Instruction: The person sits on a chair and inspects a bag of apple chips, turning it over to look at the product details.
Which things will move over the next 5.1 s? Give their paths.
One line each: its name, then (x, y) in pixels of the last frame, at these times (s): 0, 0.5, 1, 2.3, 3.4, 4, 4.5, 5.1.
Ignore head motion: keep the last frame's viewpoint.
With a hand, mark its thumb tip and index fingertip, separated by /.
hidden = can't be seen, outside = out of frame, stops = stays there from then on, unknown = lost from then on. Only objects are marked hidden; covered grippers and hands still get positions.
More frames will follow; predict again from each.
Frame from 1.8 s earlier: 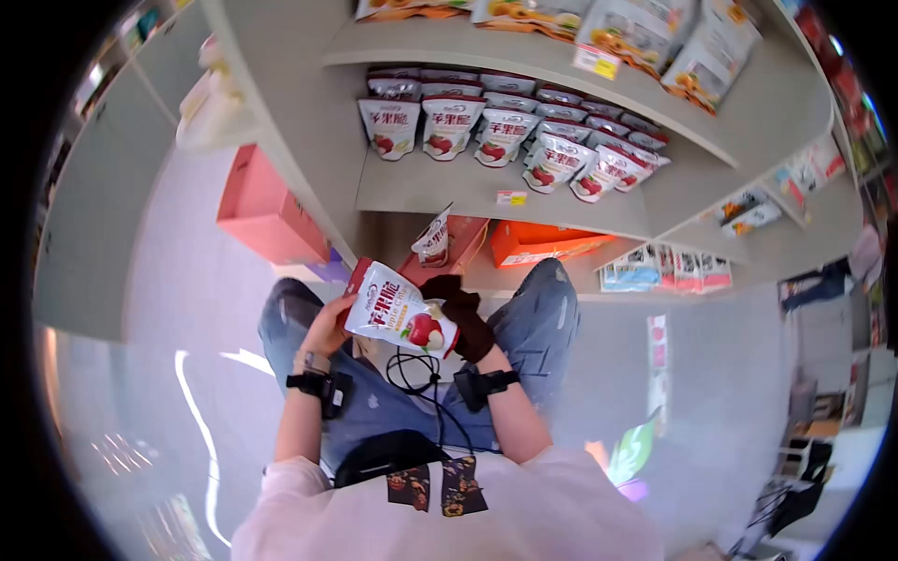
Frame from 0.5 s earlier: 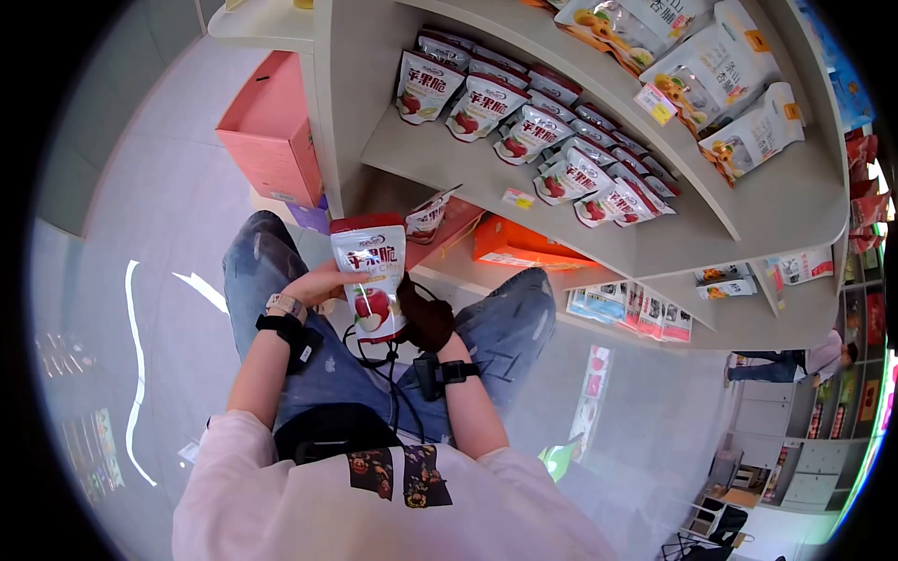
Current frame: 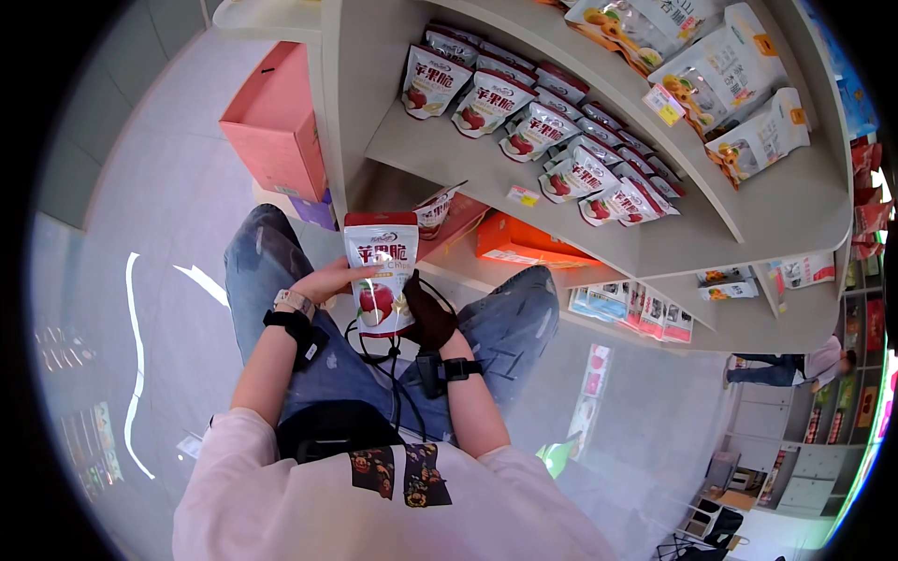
left hand: (376, 270)/(380, 265) (377, 268)/(381, 268) (381, 282)/(385, 274) (384, 291)/(384, 283) (384, 291)/(384, 282) (385, 286)/(383, 277) stops
right hand: (391, 326)/(404, 276) (398, 320)/(407, 275) (403, 309)/(406, 278) (413, 301)/(416, 279) stops

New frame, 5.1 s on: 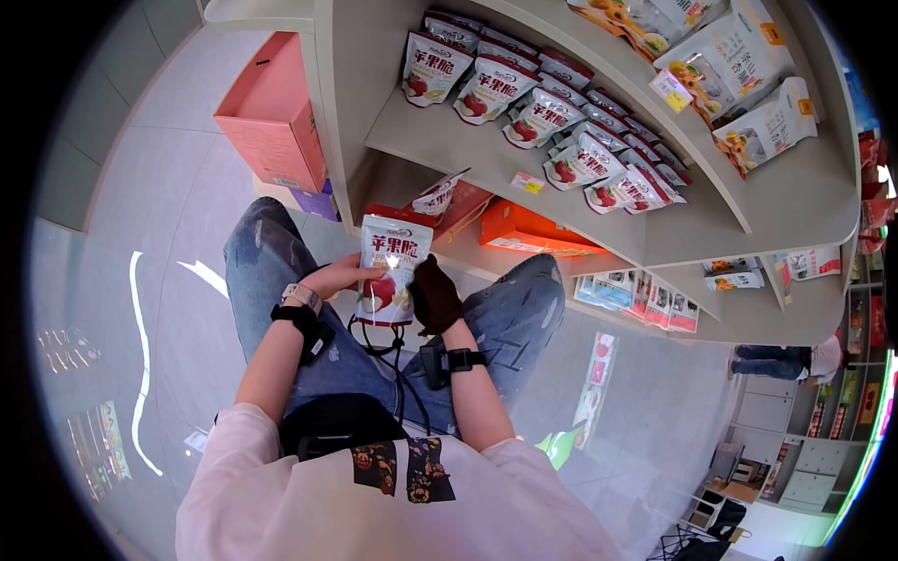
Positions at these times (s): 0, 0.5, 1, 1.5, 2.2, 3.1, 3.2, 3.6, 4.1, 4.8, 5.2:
white and red apple chips bag: (393, 264) (393, 262) (395, 268) (398, 267) (392, 252) (401, 260) (398, 261) (392, 274) (384, 274) (390, 288) (394, 279)
dark brown cloth: (435, 295) (435, 296) (437, 296) (437, 294) (433, 293) (434, 301) (434, 302) (434, 302) (422, 301) (429, 312) (435, 298)
left hand: (385, 272)/(386, 262) (384, 271)/(385, 262) (386, 272)/(387, 265) (387, 280)/(388, 269) (382, 259)/(384, 256) (383, 263)/(388, 247) (383, 264)/(388, 245) (380, 268)/(387, 245) (381, 263)/(380, 233) (388, 264)/(384, 269) (384, 258)/(387, 270)
right hand: (413, 288)/(414, 271) (412, 288)/(410, 269) (413, 288)/(414, 271) (417, 280)/(419, 255) (411, 288)/(415, 262) (397, 306)/(407, 269) (393, 308)/(403, 269) (401, 325)/(403, 271) (391, 307)/(394, 276) (391, 304)/(394, 272) (405, 282)/(414, 257)

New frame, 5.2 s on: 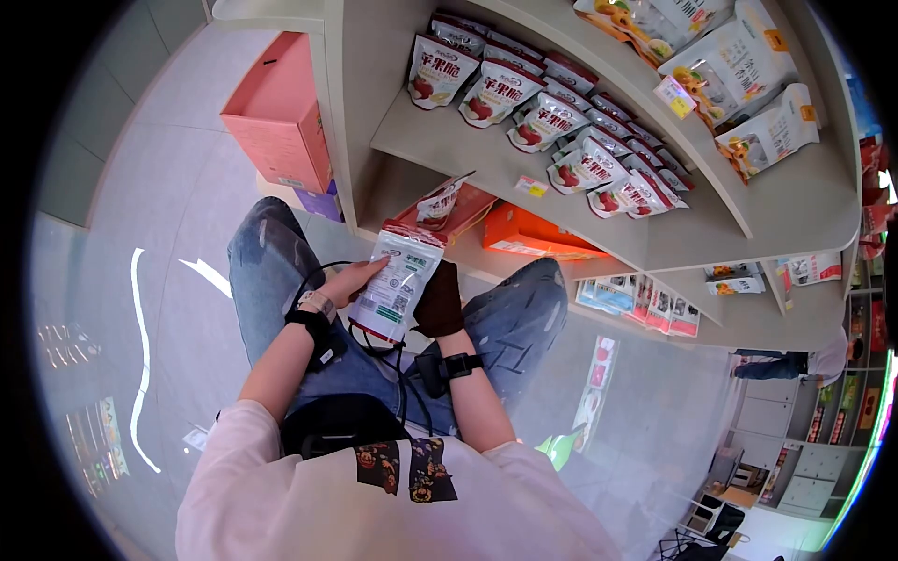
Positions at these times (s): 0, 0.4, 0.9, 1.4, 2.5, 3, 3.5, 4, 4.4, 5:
white and red apple chips bag: (398, 280) (402, 287) (374, 232) (376, 233) (387, 243) (392, 250) (396, 255) (401, 259) stops
left hand: (388, 260)/(391, 272) (400, 292)/(403, 283) (373, 241)/(378, 232) (383, 254)/(384, 240) (387, 257)/(389, 249) (391, 263)/(393, 256) (397, 269)/(396, 262) (398, 276)/(398, 264) stops
right hand: (409, 284)/(419, 259) (438, 264)/(416, 259) (397, 291)/(414, 259) (402, 290)/(416, 267) (410, 298)/(415, 267) (410, 304)/(412, 270) (416, 290)/(417, 270) (410, 294)/(419, 263) (416, 277)/(414, 266) (423, 279)/(423, 270)

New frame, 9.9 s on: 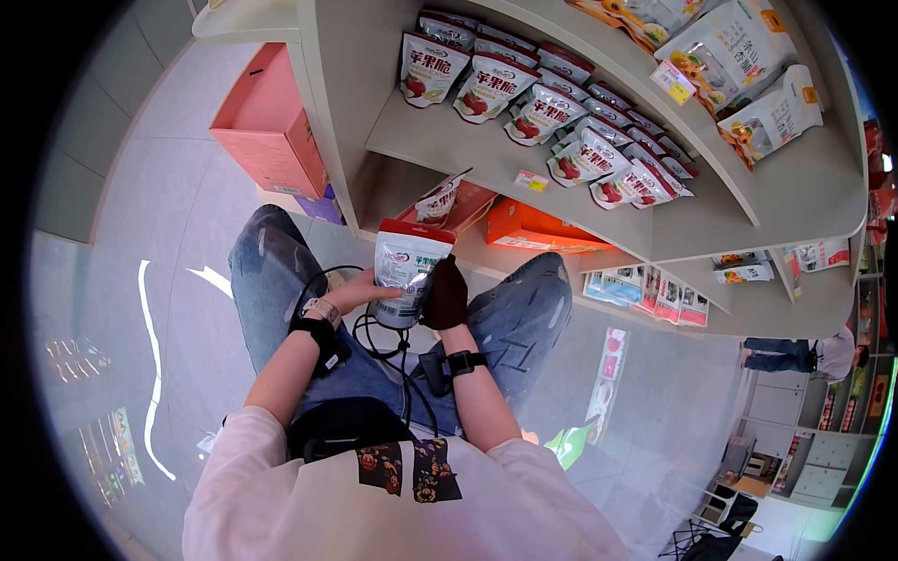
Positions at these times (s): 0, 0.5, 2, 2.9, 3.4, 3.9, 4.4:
right hand: (428, 279)/(432, 263) (427, 284)/(434, 267) (445, 283)/(447, 263) (436, 278)/(444, 258) (417, 309)/(416, 290) (424, 298)/(428, 279) (423, 292)/(418, 264)

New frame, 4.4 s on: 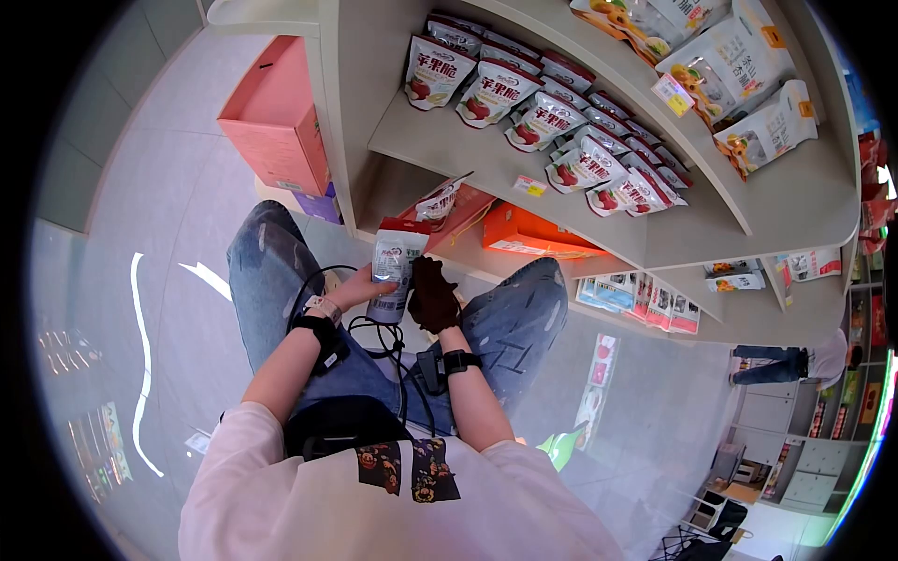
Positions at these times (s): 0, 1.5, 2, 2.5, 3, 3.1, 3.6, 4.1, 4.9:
white and red apple chips bag: (396, 268) (401, 256) (395, 279) (405, 289) (396, 279) (395, 273) (400, 274) (399, 273) (392, 266)
dark brown cloth: (432, 295) (438, 300) (428, 298) (437, 305) (432, 304) (430, 304) (429, 308) (429, 308) (423, 314)
left hand: (396, 287)/(393, 266) (392, 257)/(393, 263) (387, 261)/(396, 271) (404, 283)/(397, 273) (401, 271)/(385, 264) (397, 267)/(382, 259) (401, 272)/(388, 255) (397, 269)/(386, 256) (389, 257)/(388, 248)
right hand: (421, 292)/(417, 264) (410, 295)/(422, 261) (410, 284)/(408, 269) (410, 296)/(408, 276) (411, 306)/(409, 276) (410, 298)/(406, 276) (408, 307)/(404, 281) (412, 321)/(404, 283) (410, 327)/(396, 291)

